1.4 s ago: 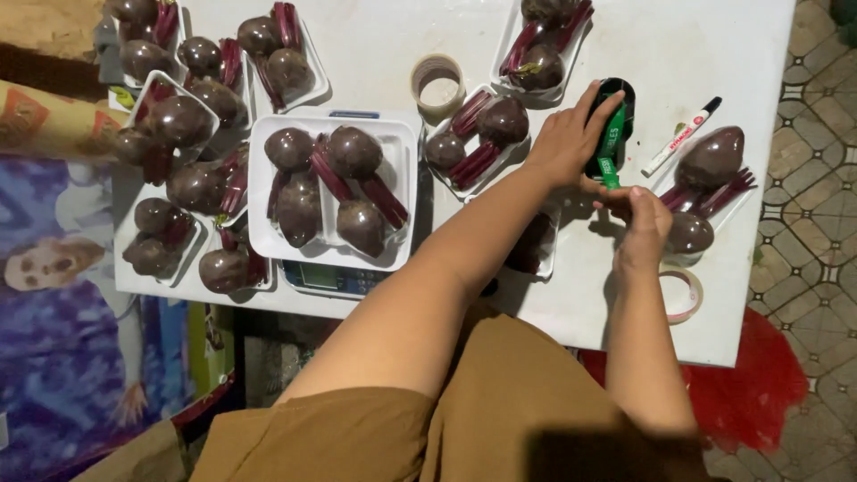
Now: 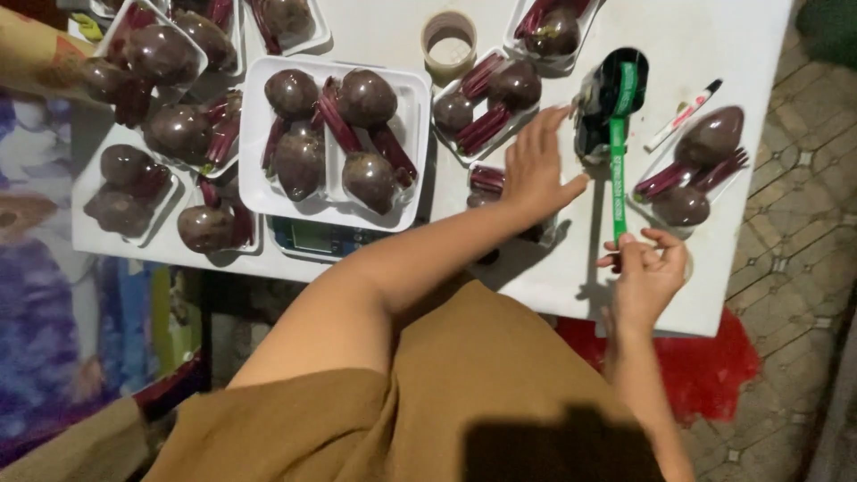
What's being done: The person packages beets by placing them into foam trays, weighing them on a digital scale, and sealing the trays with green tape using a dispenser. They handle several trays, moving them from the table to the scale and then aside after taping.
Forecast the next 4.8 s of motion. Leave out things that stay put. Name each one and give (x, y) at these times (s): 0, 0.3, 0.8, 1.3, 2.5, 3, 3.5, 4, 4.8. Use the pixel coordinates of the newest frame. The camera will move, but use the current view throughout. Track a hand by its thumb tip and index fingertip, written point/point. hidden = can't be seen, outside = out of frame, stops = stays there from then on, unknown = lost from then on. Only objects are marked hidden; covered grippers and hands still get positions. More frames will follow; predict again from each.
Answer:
wrapped foam tray of beets: (509, 205) (513, 205) (525, 209) (555, 221) (577, 222) (577, 222) (577, 222) (581, 221) (586, 228)
black tape dispenser: (611, 104) (611, 104) (611, 104) (611, 104) (609, 101) (601, 90) (605, 98) stops
green printed tape: (619, 177) (624, 182) (603, 182) (613, 175) (616, 184) (613, 178) (590, 188) (592, 192) (599, 196)
left hand: (585, 181)/(566, 108) (507, 204)/(462, 177) (518, 205)/(478, 187) (552, 220)/(518, 200) (592, 161)/(591, 146) (587, 146)/(586, 130) (571, 150)/(558, 136) (575, 215)/(527, 197) (573, 198)/(559, 197)
right hand: (628, 236)/(650, 233) (634, 240)/(655, 237) (601, 246)/(621, 244) (628, 242)/(648, 235) (619, 242)/(620, 250) (613, 279)/(615, 283) (571, 290)/(574, 291) (580, 290)/(581, 288) (593, 293)/(591, 287)

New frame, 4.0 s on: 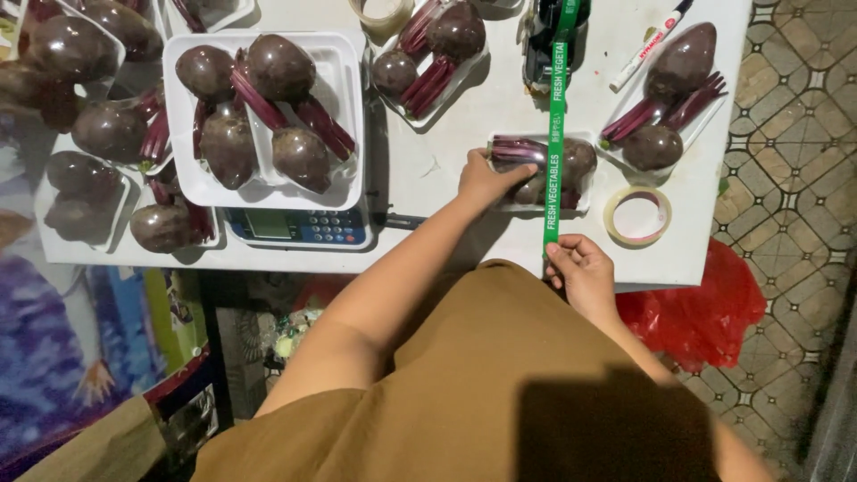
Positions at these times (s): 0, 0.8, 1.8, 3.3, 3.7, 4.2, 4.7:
wrapped foam tray of beets: (541, 173) (548, 180) (552, 183) (548, 183) (547, 174) (548, 156) (549, 151)
green printed tape: (556, 141) (563, 145) (560, 142) (561, 109) (566, 94) (574, 76) (572, 72)
left hand: (534, 167)/(488, 154) (531, 150)/(522, 150) (536, 148)/(530, 152) (533, 153)/(528, 151) (531, 151)/(526, 146) (535, 136)/(529, 128) (534, 132)/(531, 123)
right hand: (550, 246)/(552, 244) (564, 247)/(563, 242) (557, 245)/(556, 240) (610, 149)/(609, 143) (566, 91)/(568, 91) (573, 74)/(581, 64) (572, 68)/(579, 63)

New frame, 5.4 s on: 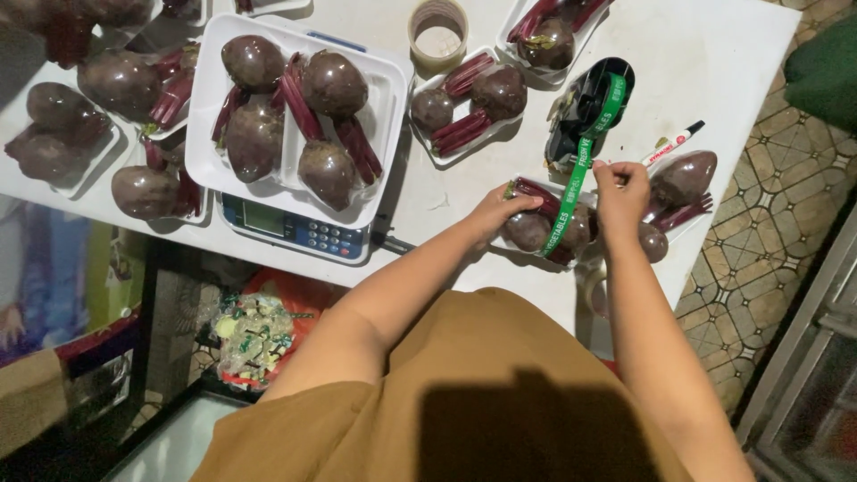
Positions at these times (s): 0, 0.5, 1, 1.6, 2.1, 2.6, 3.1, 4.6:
wrapped foam tray of beets: (549, 224) (545, 222) (543, 225) (554, 251) (613, 249) (717, 54) (698, 63) (698, 63)
wrapped foam tray of beets: (467, 104) (467, 104) (467, 104) (467, 104) (467, 104) (467, 104) (466, 106) (526, 239)
green printed tape: (584, 158) (581, 161) (581, 161) (597, 118) (597, 118) (597, 118) (597, 118) (585, 122)
left hand: (547, 202)/(542, 191) (547, 199)/(542, 189) (547, 203)/(541, 192) (549, 247)/(558, 217) (582, 175)/(584, 180) (441, 155)/(407, 154) (443, 100)/(416, 132) (529, 204)/(511, 170)
right hand: (598, 164)/(612, 168) (575, 168)/(582, 175) (577, 171)/(581, 175) (578, 218)/(587, 209) (659, 211)/(615, 199) (785, 40)/(754, 63) (761, 72)/(762, 63) (572, 141)/(572, 145)

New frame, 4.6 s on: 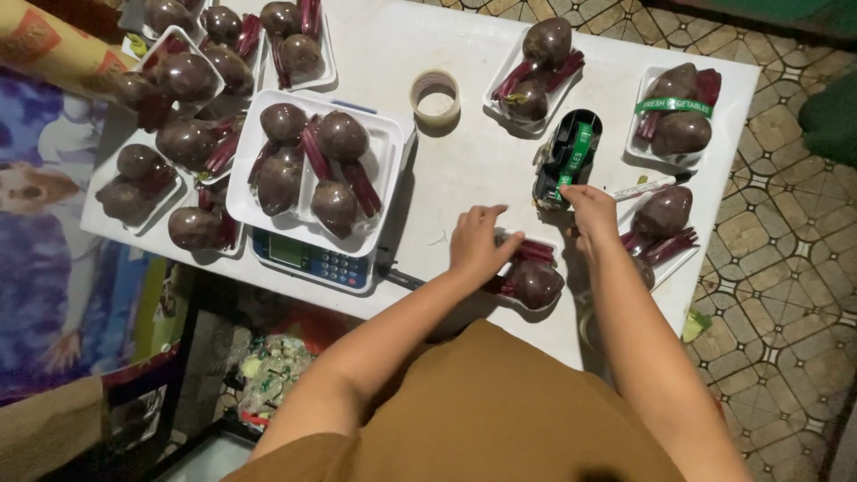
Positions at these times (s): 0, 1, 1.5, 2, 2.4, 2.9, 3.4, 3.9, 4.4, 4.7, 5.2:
wrapped foam tray of beets: (522, 273) (521, 275) (508, 268) (517, 273) (517, 273) (517, 273) (524, 267) (527, 278) (537, 284) stops
green printed tape: (572, 167) (568, 207) (557, 220) (552, 225) (555, 233) (552, 255) (554, 256) (550, 258) (548, 257) stops
left hand: (521, 239)/(503, 209) (553, 202)/(551, 190) (505, 236)/(470, 208) (548, 215)/(541, 198) (543, 213)/(534, 201) (539, 214)/(534, 192) (514, 246)/(476, 236) (526, 259)/(502, 249) (527, 256)/(517, 253) (521, 254)/(515, 252) (517, 245)/(511, 250)
right hand: (562, 185)/(564, 189) (560, 259)/(561, 252) (544, 272)/(545, 265) (548, 270)/(548, 263) (545, 281)/(546, 274) (533, 326)/(534, 317) (543, 332)/(577, 302) (534, 333)/(557, 327) (530, 335)/(552, 333) (527, 334)/(550, 334) (529, 326)/(548, 339)

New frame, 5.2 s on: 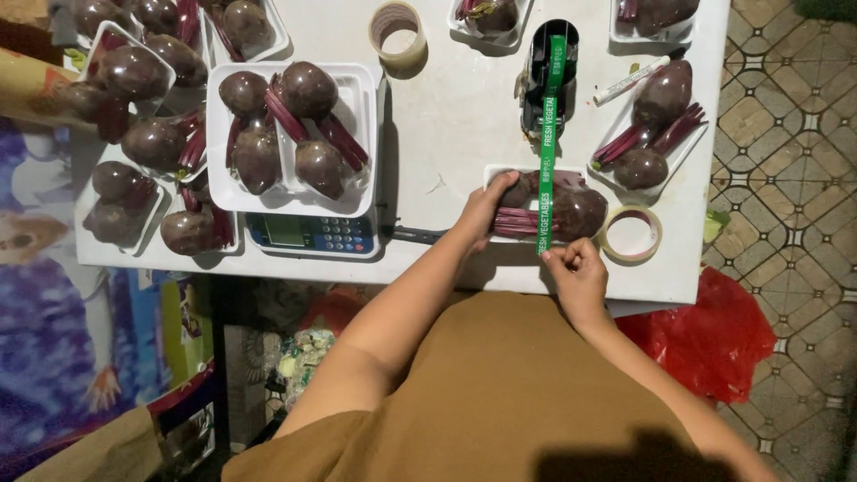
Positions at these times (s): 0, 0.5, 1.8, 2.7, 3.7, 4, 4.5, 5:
wrapped foam tray of beets: (545, 206) (548, 204) (529, 207) (535, 208) (560, 225) (589, 201) (652, 38) outside
wrapped foam tray of beets: (490, 15) (490, 15) (490, 15) (490, 15) (490, 15) outside outside outside
green printed tape: (548, 167) (548, 163) (547, 143) (547, 172) (556, 84) stops
left hand: (518, 167)/(513, 180) (522, 165)/(517, 183) (521, 185)/(513, 180) (525, 209)/(513, 179) (595, 194)/(574, 140) outside outside outside
right hand: (548, 252)/(570, 260) (544, 245)/(561, 253) (548, 143)/(555, 147) (543, 159)/(548, 163) (568, 219)/(567, 171) (633, 180)/(603, 165) outside/(671, 17) outside

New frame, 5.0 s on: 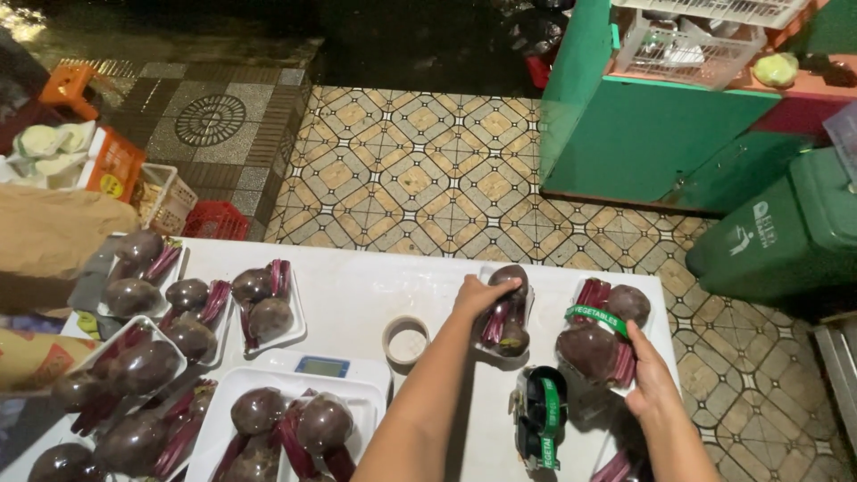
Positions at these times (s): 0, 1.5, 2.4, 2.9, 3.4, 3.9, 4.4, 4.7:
wrapped foam tray of beets: (597, 337) (540, 313) stops
wrapped foam tray of beets: (503, 312) outside outside stops
black tape dispenser: (540, 418) (540, 418) (540, 418) (543, 406) (544, 399) (546, 412) stops
green printed tape: (550, 423) (550, 423) (550, 423) (560, 440) outside outside outside outside
left hand: (522, 283)/(482, 282) outside/(450, 456) outside/(492, 465) (536, 463)/(531, 443) (536, 453)/(532, 435) outside/(477, 478) outside outside
right hand: (626, 321)/(615, 327) outside (558, 444)/(572, 433) (553, 430)/(552, 432) outside outside outside outside

